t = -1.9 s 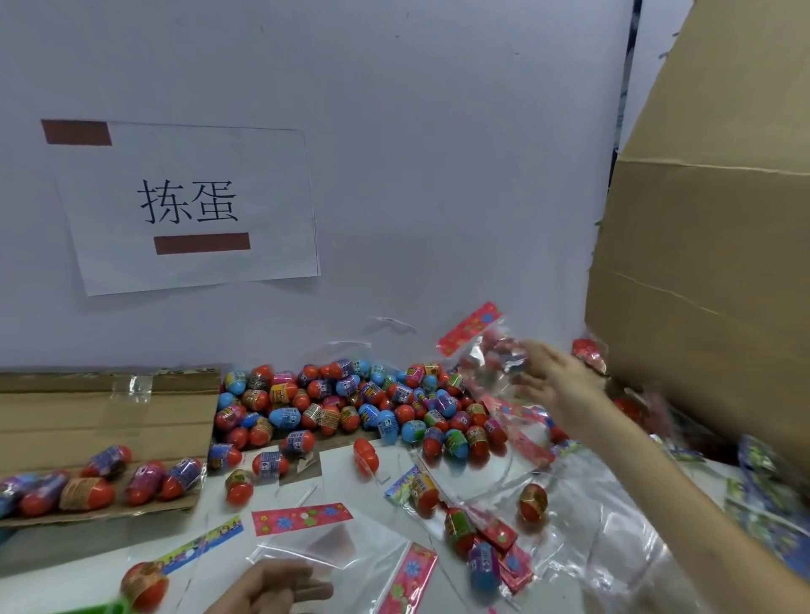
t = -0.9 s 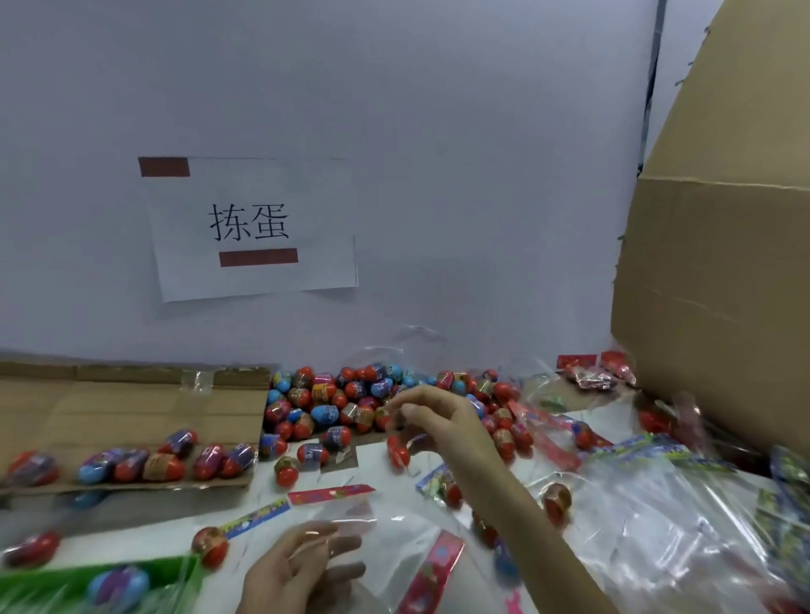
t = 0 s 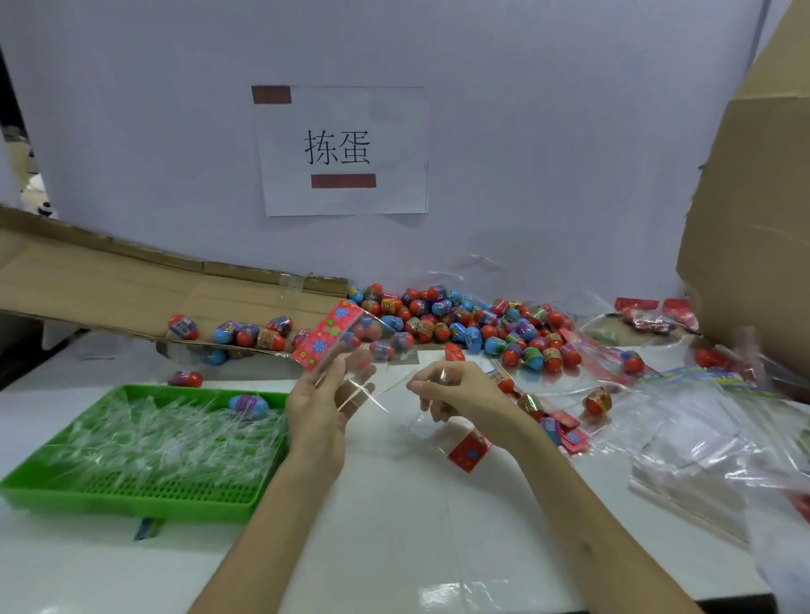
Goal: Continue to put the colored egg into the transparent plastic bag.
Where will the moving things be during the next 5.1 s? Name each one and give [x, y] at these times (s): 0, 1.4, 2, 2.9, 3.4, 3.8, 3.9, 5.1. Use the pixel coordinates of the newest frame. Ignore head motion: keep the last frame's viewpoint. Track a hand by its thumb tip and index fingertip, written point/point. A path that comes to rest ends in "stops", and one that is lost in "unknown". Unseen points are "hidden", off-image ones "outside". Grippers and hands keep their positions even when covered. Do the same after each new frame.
clear bag with red floral header: [351, 361] [346, 389] [349, 387] [346, 376] [350, 381] [359, 377] [351, 373] [362, 379]
red egg with green-gold wrapper: hidden hidden hidden [387, 369] [375, 398] [383, 397] [372, 390] [378, 395]
red egg with gold wrapper: hidden hidden hidden hidden hidden hidden [415, 371] [388, 371]
red egg with purple-blue wrapper: hidden hidden hidden [408, 401] [401, 415] [412, 402] [425, 398] [433, 394]
left hand: [344, 359]/[348, 344] [350, 357]/[362, 363] [350, 358]/[361, 362] [332, 350]/[352, 357] [367, 364]/[374, 357] [388, 378]/[392, 363] [375, 373]/[382, 361] [388, 379]/[395, 374]
right hand: [408, 383]/[408, 389] [448, 346]/[452, 332] [395, 332]/[407, 317] [390, 368]/[402, 355] [388, 384]/[377, 371] [402, 377]/[407, 375] [417, 372]/[416, 369] [425, 354]/[439, 374]

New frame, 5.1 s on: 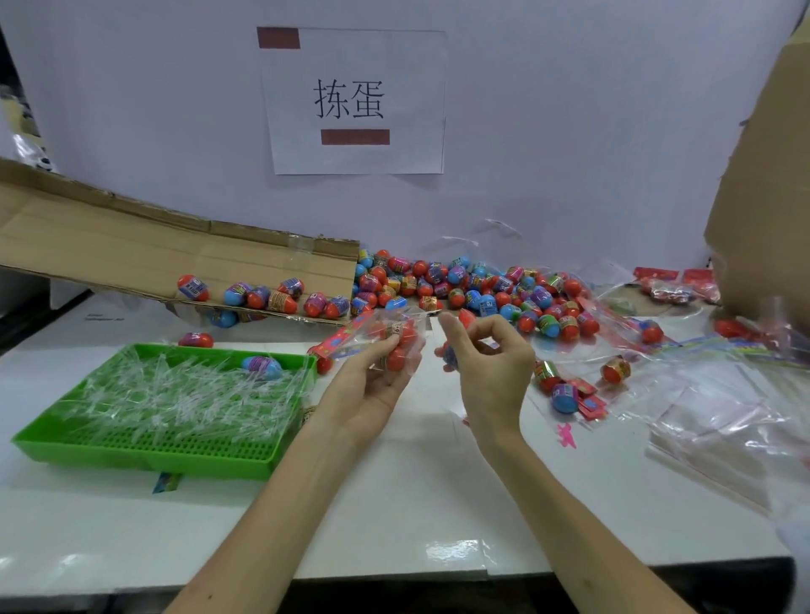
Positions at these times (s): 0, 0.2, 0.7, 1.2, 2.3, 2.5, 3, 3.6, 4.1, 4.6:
clear bag with red floral header: [377, 342] [395, 345] [420, 351] [364, 339] [400, 338] [401, 340] [431, 336] [426, 332] [415, 328] [407, 354]
red egg with green-gold wrapper: [394, 358] [408, 364] hidden hidden hidden hidden [415, 354] [411, 344] [399, 341] [389, 365]
red egg with gold wrapper: [404, 334] [417, 337] [392, 332] [367, 326] hidden hidden [444, 346] [444, 339] [434, 338] [423, 369]
red egg with purple-blue wrapper: [452, 357] [459, 355] [436, 350] [384, 352] [402, 353] [400, 355] [399, 324] [409, 307] [402, 302] [390, 330]
red egg with blue wrapper: hidden hidden hidden hidden [405, 329] [405, 328] [425, 318] [441, 299] [431, 308] [420, 333]
left hand: [405, 342]/[410, 338] [419, 348]/[429, 345] [424, 345]/[439, 344] [390, 335]/[399, 329] [411, 329]/[428, 330] [406, 325]/[434, 343] [356, 349]/[357, 331] [399, 262]/[391, 270] [387, 263]/[377, 266] [389, 270]/[373, 259]
right hand: [445, 315]/[458, 337] [475, 300]/[460, 334] [456, 289]/[452, 329] [480, 298]/[475, 312] [448, 335]/[436, 310] [435, 327]/[426, 291] [437, 279]/[431, 277] [448, 253]/[442, 255] [407, 265]/[425, 242] [416, 298]/[414, 304]

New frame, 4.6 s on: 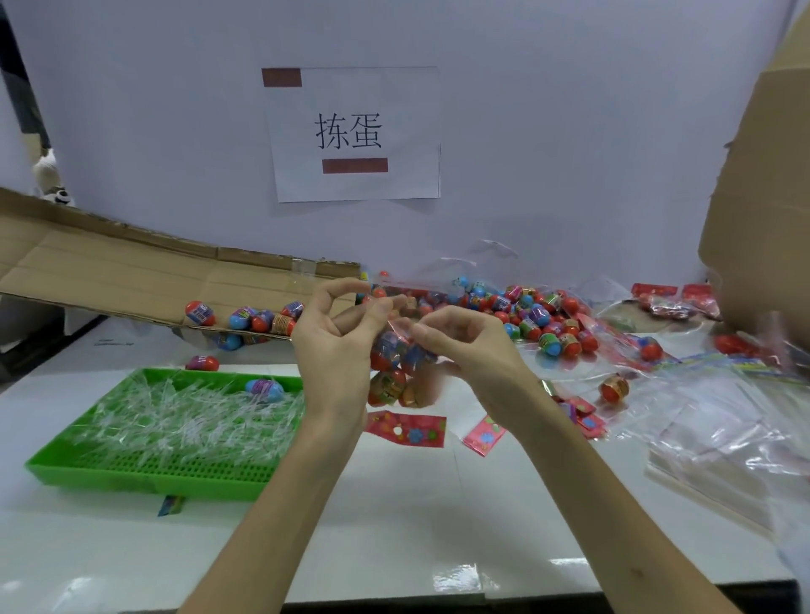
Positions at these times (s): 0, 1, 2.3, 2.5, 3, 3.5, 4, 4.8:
clear bag with red floral header: [402, 377] [415, 428] [391, 419] [394, 412] [418, 391] [421, 397] [427, 404] [433, 403]
red egg with green-gold wrapper: [385, 387] [396, 431] [376, 434] [380, 428] [405, 408] [404, 412] [415, 420] [429, 419]
red egg with gold wrapper: [418, 391] [426, 444] [410, 432] [415, 424] [438, 402] [439, 409] [447, 415] [458, 413]
red egg with purple-blue wrapper: [386, 353] [408, 394] [374, 396] [375, 390] [399, 370] [400, 376] [408, 388] [407, 387]
red egg with blue wrapper: [415, 356] [433, 409] [405, 397] [408, 390] [431, 369] [432, 375] [438, 386] [442, 378]
left hand: [384, 296]/[369, 286] [408, 343]/[423, 327] [358, 352]/[369, 342] [358, 345]/[368, 334] [373, 339]/[379, 330] [384, 359]/[392, 348] [396, 366]/[402, 368] [422, 391]/[387, 396]
right hand: [410, 322]/[409, 328] [417, 324]/[411, 319] [495, 285]/[488, 288] [471, 291]/[452, 299] [447, 343]/[441, 346] [442, 357]/[433, 343] [456, 358]/[456, 365] [465, 370]/[453, 383]

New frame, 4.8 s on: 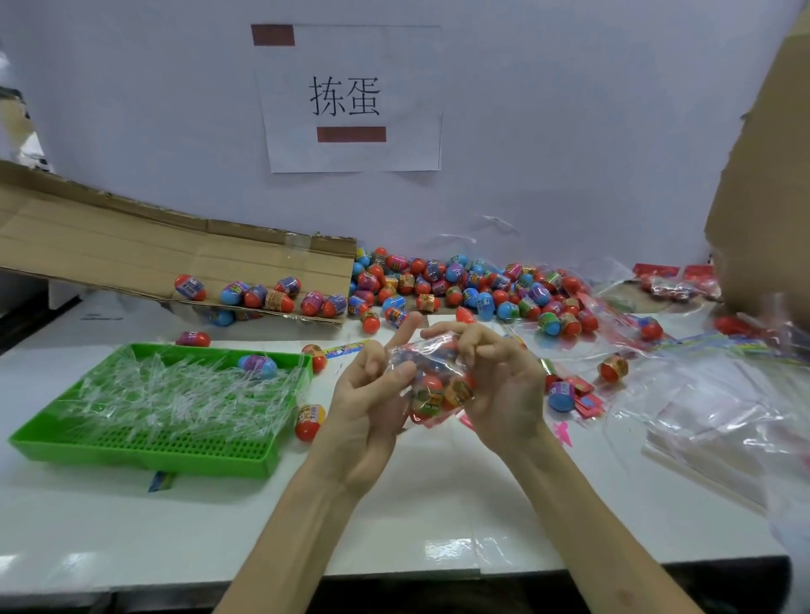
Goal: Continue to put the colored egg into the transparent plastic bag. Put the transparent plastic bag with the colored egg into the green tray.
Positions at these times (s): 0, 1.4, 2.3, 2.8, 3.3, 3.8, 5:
clear bag with red floral header: [432, 380] [409, 372] [689, 274] stops
clear bag with red floral header: [474, 400] [474, 400] [474, 400] [456, 378] [417, 349] [377, 342] [382, 322]
red egg with green-gold wrapper: [427, 396] [393, 378] hidden hidden hidden hidden hidden
red egg with gold wrapper: [457, 390] [428, 384] hidden hidden hidden hidden hidden
red egg with purple-blue wrapper: [405, 363] [399, 340] hidden hidden hidden hidden hidden
left hand: [421, 368]/[384, 373] [389, 334]/[393, 318] [387, 378]/[411, 365] [402, 392]/[409, 382] [383, 342]/[387, 348] [366, 312]/[372, 336] [367, 323]/[369, 326]
right hand: [465, 347]/[452, 360] [440, 343]/[428, 324] [486, 318]/[478, 316] [452, 369]/[448, 373] [445, 372]/[435, 355] [448, 366]/[440, 365] [488, 307]/[479, 284]

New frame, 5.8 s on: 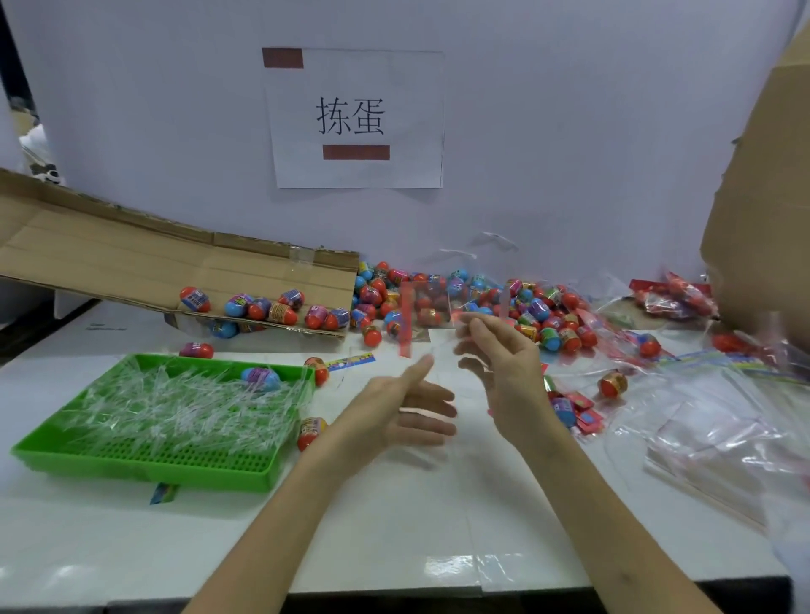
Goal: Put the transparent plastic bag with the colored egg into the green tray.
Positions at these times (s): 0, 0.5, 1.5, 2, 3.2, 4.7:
clear bag with red floral header: [440, 317] [397, 319] [321, 339] [304, 338] [315, 327] [329, 341]
red egg with green wrapper: hidden hidden hidden [383, 301] [363, 343] [338, 331]
blue egg with printed wrapper: hidden hidden [395, 316] [400, 304] [397, 346] [388, 349]
left hand: [437, 357]/[449, 402] [405, 340]/[409, 326] [318, 318]/[344, 315] [304, 316]/[327, 310] [350, 328]/[359, 315] [362, 329]/[380, 325]
right hand: [469, 323]/[457, 320] [424, 359]/[421, 365] [367, 321]/[402, 289] [371, 302]/[381, 312] [369, 350]/[366, 331] [365, 355]/[365, 332]

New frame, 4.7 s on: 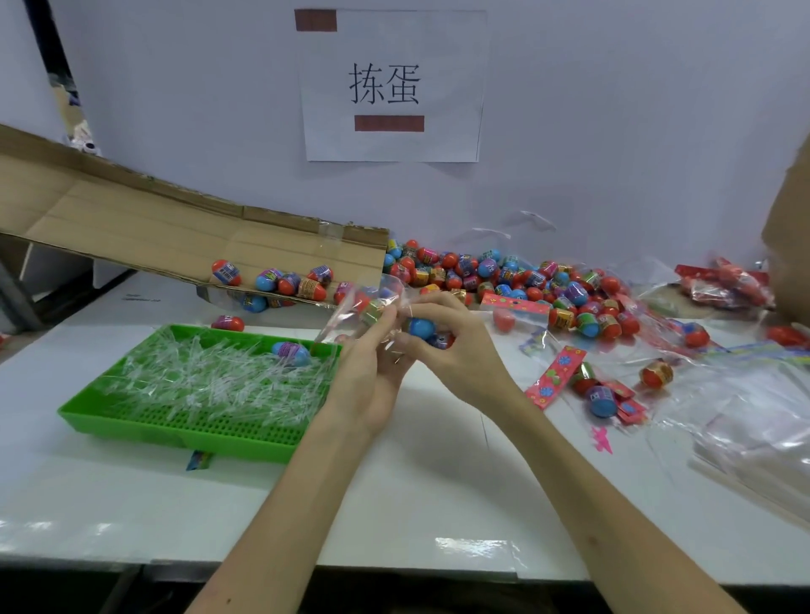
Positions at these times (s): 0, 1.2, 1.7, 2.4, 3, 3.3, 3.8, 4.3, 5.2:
clear bag with red floral header: [364, 317] [351, 304] [351, 312] [339, 317] [344, 318] [344, 317] [349, 310] [377, 307] [385, 289]
red egg with green wrapper: [371, 308] [352, 315] [342, 321] [320, 325] [323, 327] [331, 321] [338, 317] [360, 314] [364, 297]
blue egg with printed wrapper: [421, 328] [380, 306] [378, 315] [348, 308] [349, 307] [359, 308] [366, 303] [383, 295] [387, 280]
red egg with dark blue wrapper: [442, 339] [442, 339] [437, 296] [380, 322] [383, 318] [379, 323] [371, 329] [388, 327] [381, 319]
red egg with orange-gold wrapper: hidden hidden hidden hidden [454, 257] [418, 318] [397, 302] [409, 303] [408, 302]
left hand: [396, 306]/[414, 303] [391, 301]/[410, 299] [374, 296]/[404, 296] [372, 306]/[390, 299] [369, 299]/[392, 299] [385, 304]/[404, 304] [404, 316]/[408, 316] [414, 318]/[439, 317] [409, 312]/[431, 323]
right hand: [398, 333]/[398, 310] [405, 324]/[402, 327] [421, 306]/[444, 281] [429, 298]/[417, 285] [446, 271]/[452, 247] [405, 325]/[397, 297] [417, 311]/[416, 302] [419, 312]/[420, 298] [426, 306]/[421, 287]

